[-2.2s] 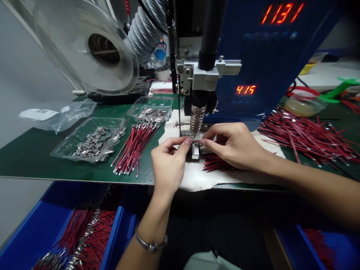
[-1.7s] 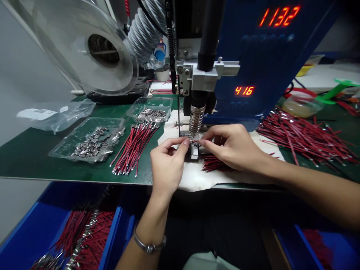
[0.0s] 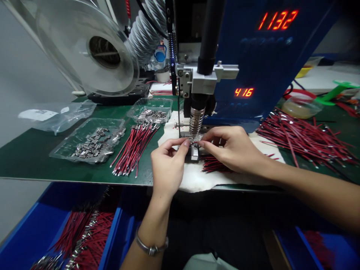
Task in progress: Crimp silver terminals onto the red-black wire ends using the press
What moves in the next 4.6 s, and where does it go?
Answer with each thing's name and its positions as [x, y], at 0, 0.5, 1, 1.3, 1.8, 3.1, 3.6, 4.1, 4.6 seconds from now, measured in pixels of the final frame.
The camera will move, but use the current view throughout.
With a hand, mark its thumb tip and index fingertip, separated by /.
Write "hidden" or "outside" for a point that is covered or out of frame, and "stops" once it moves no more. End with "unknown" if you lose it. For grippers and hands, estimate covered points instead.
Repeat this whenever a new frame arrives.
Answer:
left hand: [190, 141]/[188, 141] [190, 140]/[188, 141] [191, 140]/[189, 142] [191, 140]/[190, 142] [182, 135]/[182, 143] [179, 135]/[180, 151] stops

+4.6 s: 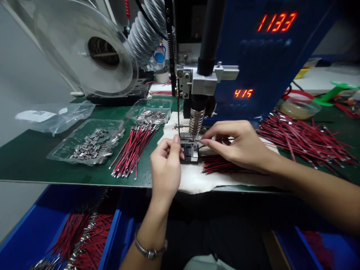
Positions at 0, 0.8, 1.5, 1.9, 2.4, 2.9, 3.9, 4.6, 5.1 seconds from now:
red-black wire: [207, 140] [210, 144] [176, 162] [132, 142] hidden hidden hidden hidden hidden
small silver terminal: hidden hidden hidden hidden hidden hidden hidden [105, 134] [115, 122]
left hand: [179, 136]/[179, 153] [187, 159]/[197, 169] [176, 159]/[178, 160] [133, 137]/[124, 145] [132, 137]/[121, 146] [128, 131]/[117, 140] [109, 146]/[105, 147] [109, 135]/[103, 134] [116, 124]/[113, 124]
right hand: [206, 142]/[203, 144] [207, 146]/[202, 151] [216, 146]/[214, 147] [215, 149]/[220, 149] [212, 152]/[221, 153] [215, 158]/[220, 157] [219, 153]/[210, 157] [219, 153]/[213, 158] [212, 150]/[206, 152]

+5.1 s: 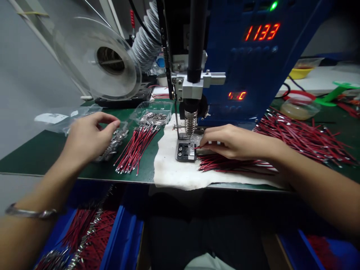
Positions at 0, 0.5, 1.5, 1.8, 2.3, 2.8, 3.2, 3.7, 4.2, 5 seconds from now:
small silver terminal: [119, 123] [175, 131] [189, 141] stops
left hand: [120, 125]/[117, 125] [176, 132]/[174, 130] [188, 140]/[186, 140] [187, 141]/[185, 140] [186, 142]/[184, 141] stops
right hand: [206, 149]/[202, 151] [203, 146]/[200, 146] [202, 146]/[197, 146] [202, 147]/[197, 147] [202, 146]/[197, 146] [202, 146]/[197, 147] [202, 146]/[197, 147] [202, 146]/[197, 146] [204, 145]/[199, 145] [205, 143]/[199, 143]

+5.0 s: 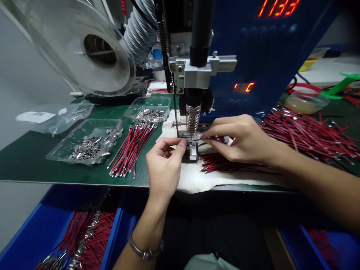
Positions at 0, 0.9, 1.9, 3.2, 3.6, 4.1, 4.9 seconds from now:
right hand: [209, 141]/[202, 142] [209, 139]/[200, 139] [208, 140]/[200, 140] [206, 142]/[201, 143] [201, 143]/[197, 143] stops

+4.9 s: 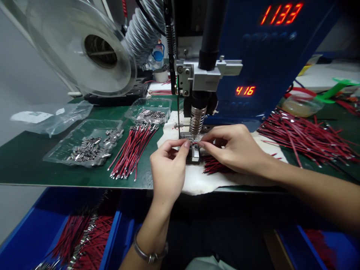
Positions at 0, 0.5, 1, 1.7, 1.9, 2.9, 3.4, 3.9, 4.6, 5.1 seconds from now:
left hand: [191, 142]/[188, 142] [191, 142]/[188, 142] [190, 142]/[188, 142] [191, 142]/[188, 142] [190, 142]/[188, 142] [190, 141]/[188, 143] [190, 143]/[189, 144] [191, 143]/[189, 143] [183, 138]/[185, 146] [183, 138]/[184, 149]

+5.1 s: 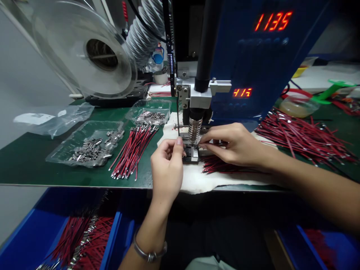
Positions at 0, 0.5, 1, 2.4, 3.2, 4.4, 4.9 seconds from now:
red-black wire: [208, 144] [208, 144] [207, 143] [208, 140] [209, 140] [135, 148] [129, 144]
left hand: [183, 139]/[183, 149] [182, 139]/[183, 151] [181, 139]/[183, 151] [182, 138]/[183, 150] [178, 137]/[182, 149] [146, 148]/[141, 162] [138, 142]/[124, 154]
right hand: [205, 146]/[200, 147] [204, 147]/[200, 148] [204, 146]/[201, 147] [206, 142]/[202, 144] [207, 142]/[202, 144] [217, 154]/[215, 156] [217, 156]/[214, 161]

